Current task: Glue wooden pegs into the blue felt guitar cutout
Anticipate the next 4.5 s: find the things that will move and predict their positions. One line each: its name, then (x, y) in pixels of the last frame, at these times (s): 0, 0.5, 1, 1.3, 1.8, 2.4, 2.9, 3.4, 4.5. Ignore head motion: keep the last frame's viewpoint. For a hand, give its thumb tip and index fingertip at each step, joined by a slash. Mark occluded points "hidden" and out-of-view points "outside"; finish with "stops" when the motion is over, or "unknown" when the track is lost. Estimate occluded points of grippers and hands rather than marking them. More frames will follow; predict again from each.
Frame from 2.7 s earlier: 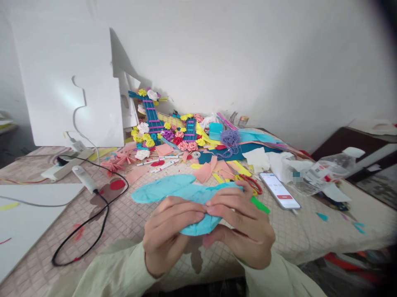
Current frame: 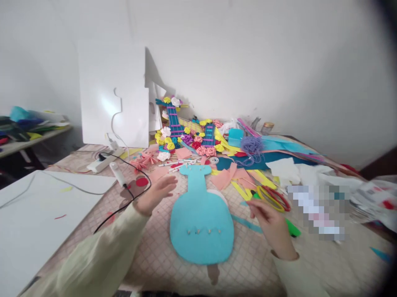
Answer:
white hot glue gun: (117, 172) (115, 171) (133, 158) (165, 163) (332, 243) (285, 212) (249, 198) stops
right hand: (251, 206)/(248, 205) (253, 207)/(252, 206) (234, 216)/(230, 210) (184, 214)/(184, 191) (312, 244)/(289, 225) (280, 213)/(269, 221) (246, 204)/(240, 219) (245, 204)/(236, 220) (244, 204)/(237, 220)

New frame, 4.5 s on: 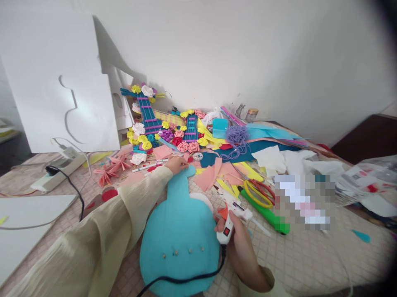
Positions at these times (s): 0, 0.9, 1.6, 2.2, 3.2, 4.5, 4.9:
blue felt guitar cutout with wooden pegs: (180, 229) (180, 229) (180, 229) (180, 229) (165, 171) (175, 173) (179, 171)
white hot glue gun: (234, 210) (244, 214) outside (269, 262) outside outside outside
left hand: (191, 164)/(191, 159) (160, 181)/(155, 184) (158, 213)/(158, 201) (134, 241)/(138, 226) (121, 156)/(128, 159) (208, 173)/(208, 176) unknown
right hand: (231, 210)/(223, 231) (239, 216)/(228, 218) outside (259, 265)/(248, 265) outside outside/(308, 291) outside/(307, 290)

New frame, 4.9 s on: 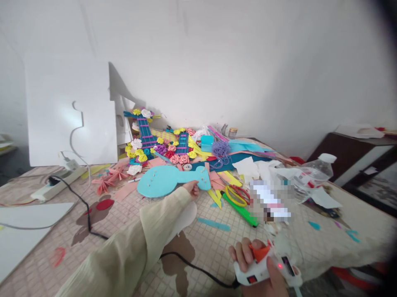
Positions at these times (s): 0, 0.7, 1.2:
blue felt guitar cutout with wooden pegs: (171, 179) (180, 173) (174, 179)
white hot glue gun: (279, 256) (268, 223) (226, 204)
right hand: (272, 259)/(255, 250) (259, 223)/(249, 218) (216, 207)/(208, 201)

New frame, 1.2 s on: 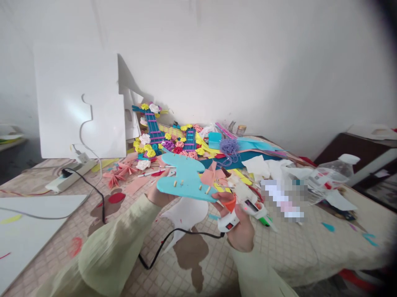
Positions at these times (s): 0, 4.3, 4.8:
blue felt guitar cutout with wooden pegs: (185, 175) (174, 188) (171, 187)
white hot glue gun: (246, 203) (210, 188) (217, 185)
left hand: (176, 173)/(183, 176) (176, 198)/(188, 196) (168, 192)/(184, 190)
right hand: (235, 205)/(226, 199) (192, 202)/(194, 201) (204, 194)/(201, 190)

